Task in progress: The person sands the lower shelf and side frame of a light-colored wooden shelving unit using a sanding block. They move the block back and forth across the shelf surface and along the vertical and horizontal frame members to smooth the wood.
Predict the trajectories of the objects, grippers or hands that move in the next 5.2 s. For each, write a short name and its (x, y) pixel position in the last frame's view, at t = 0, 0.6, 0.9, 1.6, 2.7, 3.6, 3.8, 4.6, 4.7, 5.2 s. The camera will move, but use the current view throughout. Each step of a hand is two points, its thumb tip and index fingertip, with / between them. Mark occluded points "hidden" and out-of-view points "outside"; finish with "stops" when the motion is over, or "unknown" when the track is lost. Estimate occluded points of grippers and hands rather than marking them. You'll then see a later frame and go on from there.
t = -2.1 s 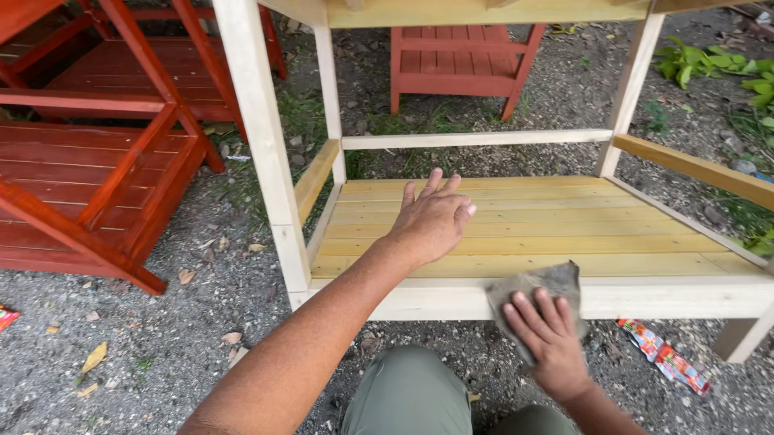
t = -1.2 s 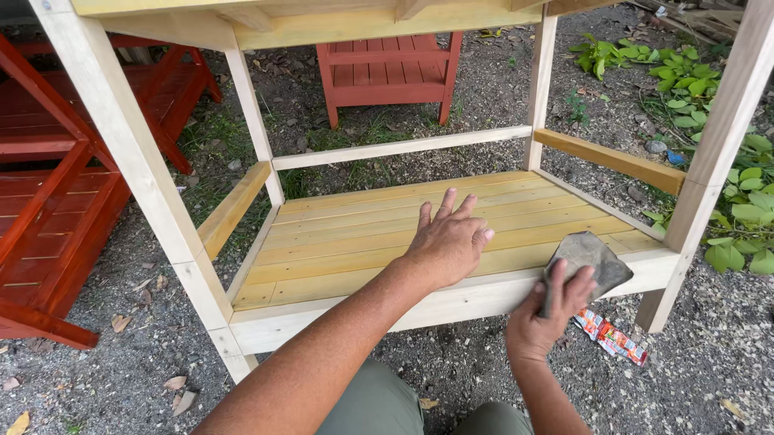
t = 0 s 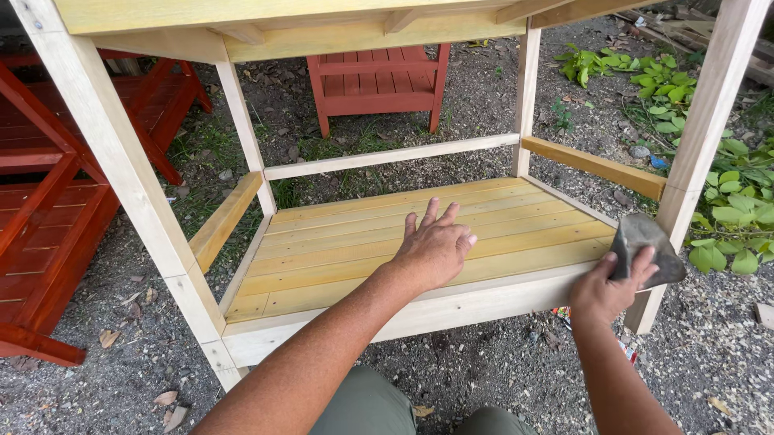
folded gray sandpaper: (645, 251) (624, 244) (547, 254) (478, 246) (478, 244) (547, 248) (656, 240) (674, 259) (677, 252) (676, 242)
left hand: (471, 239)/(468, 237) (478, 242)/(472, 242) (488, 237)/(478, 229) (457, 214)/(446, 197) (424, 226)/(412, 213) (481, 251)/(468, 235) (476, 258)/(462, 242) (538, 278)/(522, 243) (548, 283)/(532, 248) (542, 275)/(527, 247)
right hand: (611, 251)/(645, 238) (590, 243)/(611, 223) (529, 263)/(536, 248) (464, 264)/(461, 261) (465, 256)/(467, 241) (546, 276)/(540, 253) (648, 269)/(651, 244) (645, 270)/(665, 248) (645, 262)/(664, 242) (642, 258)/(659, 236)

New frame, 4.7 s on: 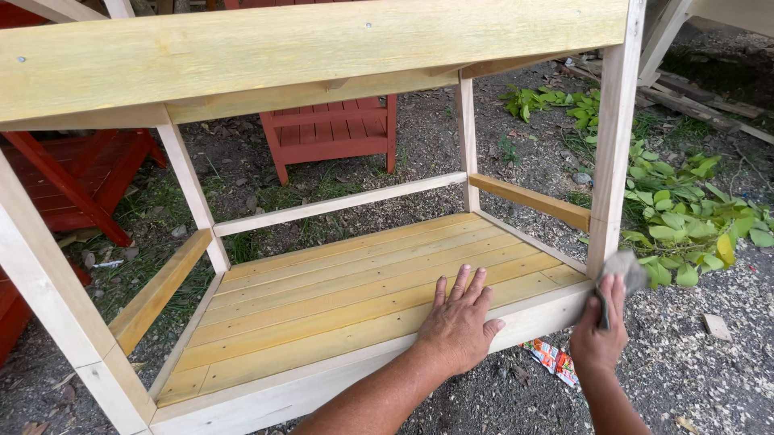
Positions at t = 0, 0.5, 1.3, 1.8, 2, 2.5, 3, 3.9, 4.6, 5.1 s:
folded gray sandpaper: (619, 278) (615, 269) (625, 252) (626, 270) (618, 339) (613, 339) (615, 347) (612, 354) (609, 348) (580, 345)
left hand: (502, 322)/(485, 286) (496, 314)/(481, 285) (493, 313)/(481, 288) (494, 312)/(481, 287) (497, 312)/(482, 288) (496, 314)/(481, 290) (496, 314)/(481, 292) (495, 315)/(479, 300) stops
right hand: (593, 290)/(606, 268) (588, 286)/(600, 264) (599, 265)/(615, 244) (616, 267)/(610, 282) (615, 330)/(601, 343) (600, 328)/(613, 321) (603, 341)/(606, 348) (611, 332)/(627, 344) (603, 321)/(604, 325) (579, 323)/(571, 326)

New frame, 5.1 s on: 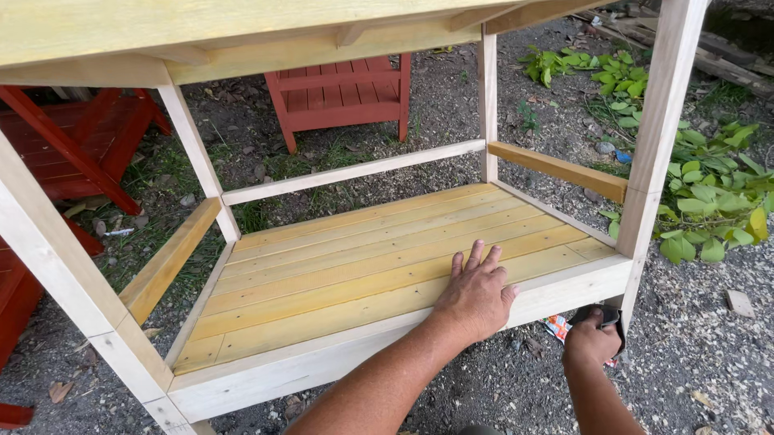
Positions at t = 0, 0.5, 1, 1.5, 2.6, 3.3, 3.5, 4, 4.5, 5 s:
folded gray sandpaper: (602, 320) (603, 315) (612, 306) (613, 308) (606, 307) (599, 321) (617, 305) (663, 356) (649, 340) (650, 336)
right hand: (603, 298)/(593, 301) (603, 295)/(594, 299) (607, 284)/(597, 289) (607, 285)/(599, 288) (601, 288)/(596, 300) (597, 304)/(591, 314) (601, 285)/(592, 298) (636, 345)/(632, 344) (621, 333)/(618, 339) (611, 338)/(620, 340)

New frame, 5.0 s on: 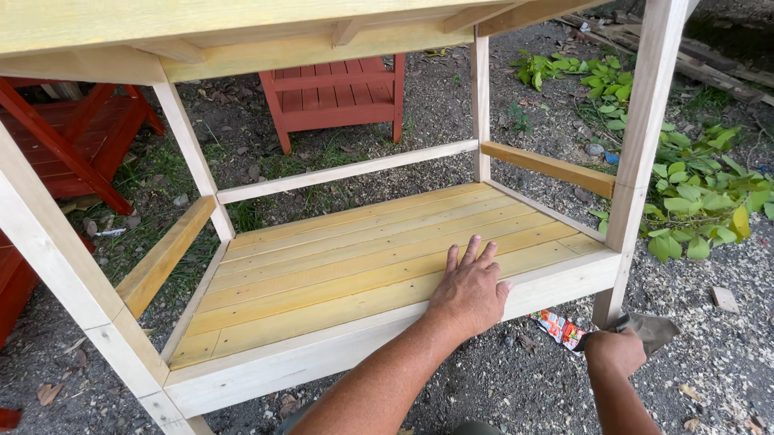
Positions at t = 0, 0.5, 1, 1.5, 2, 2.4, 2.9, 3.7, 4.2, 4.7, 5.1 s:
folded gray sandpaper: (636, 331) (641, 277) (613, 274) (603, 268) (603, 256) (529, 268) (577, 281) (484, 285) (407, 322) (369, 334) (389, 323)
left hand: (508, 284)/(493, 271) (509, 286)/(492, 271) (505, 281)/(492, 277) (480, 271)/(474, 268) (455, 266)/(454, 267) (434, 264)/(435, 263) (432, 268)/(432, 268) (405, 248)/(410, 245) (368, 245)/(374, 237) (347, 243)/(354, 235) (334, 249)/(334, 238)
right hand: (599, 334)/(608, 335) (611, 281)/(625, 268) (572, 281)/(594, 259) (579, 274)/(597, 253) (575, 275)/(583, 250) (507, 298)/(506, 273) (546, 299)/(561, 275) (477, 318)/(455, 293) (404, 356)/(388, 334) (358, 372)/(337, 346) (385, 366)/(360, 337)

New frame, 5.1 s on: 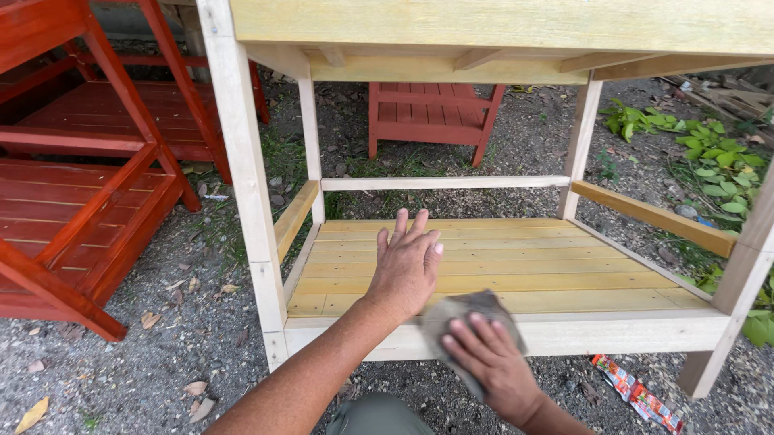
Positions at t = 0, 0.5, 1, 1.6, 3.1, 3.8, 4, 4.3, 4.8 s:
folded gray sandpaper: (472, 329) (427, 335) (366, 374) (382, 353) (478, 347) (401, 341) (464, 334) (336, 332) (514, 317)
left hand: (438, 247)/(435, 237) (416, 249)/(415, 236) (410, 255)/(410, 244) (402, 252)/(404, 240) (432, 253)/(432, 245) (426, 246)/(426, 238) (428, 245)/(428, 237) (430, 245)/(430, 237) (447, 248)/(448, 240)
right hand: (459, 369)/(443, 334) (442, 369)/(402, 349) (368, 373)/(334, 357) (408, 378)/(364, 364) (496, 377)/(459, 357) (419, 371)/(382, 351) (465, 373)/(433, 347) (361, 380)/(324, 359) (539, 342)/(521, 320)

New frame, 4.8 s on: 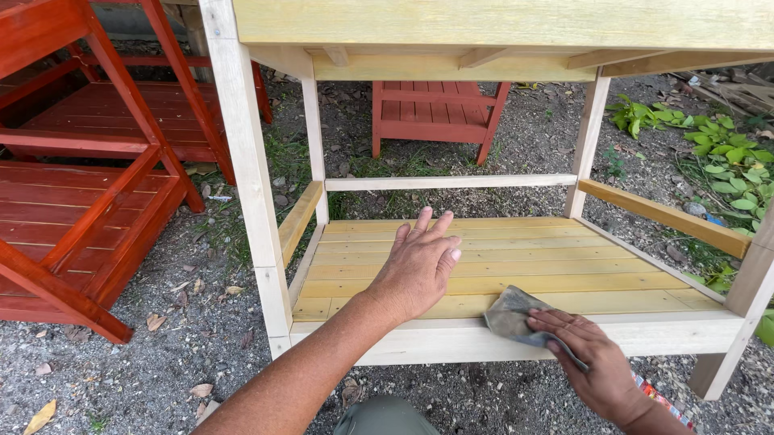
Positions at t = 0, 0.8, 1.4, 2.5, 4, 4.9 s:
folded gray sandpaper: (522, 319) (489, 306) (406, 318) (480, 299) (532, 290) (512, 281)
left hand: (455, 251)/(455, 242) (446, 247)/(446, 238) (438, 237)/(438, 229) (477, 253)/(475, 244) (484, 255)/(479, 247) (491, 261)/(485, 248)
right hand: (548, 344)/(530, 322) (503, 330)/(493, 309) (376, 338)/(362, 317) (462, 323)/(450, 306) (528, 301)/(524, 298) (431, 304)/(433, 281)

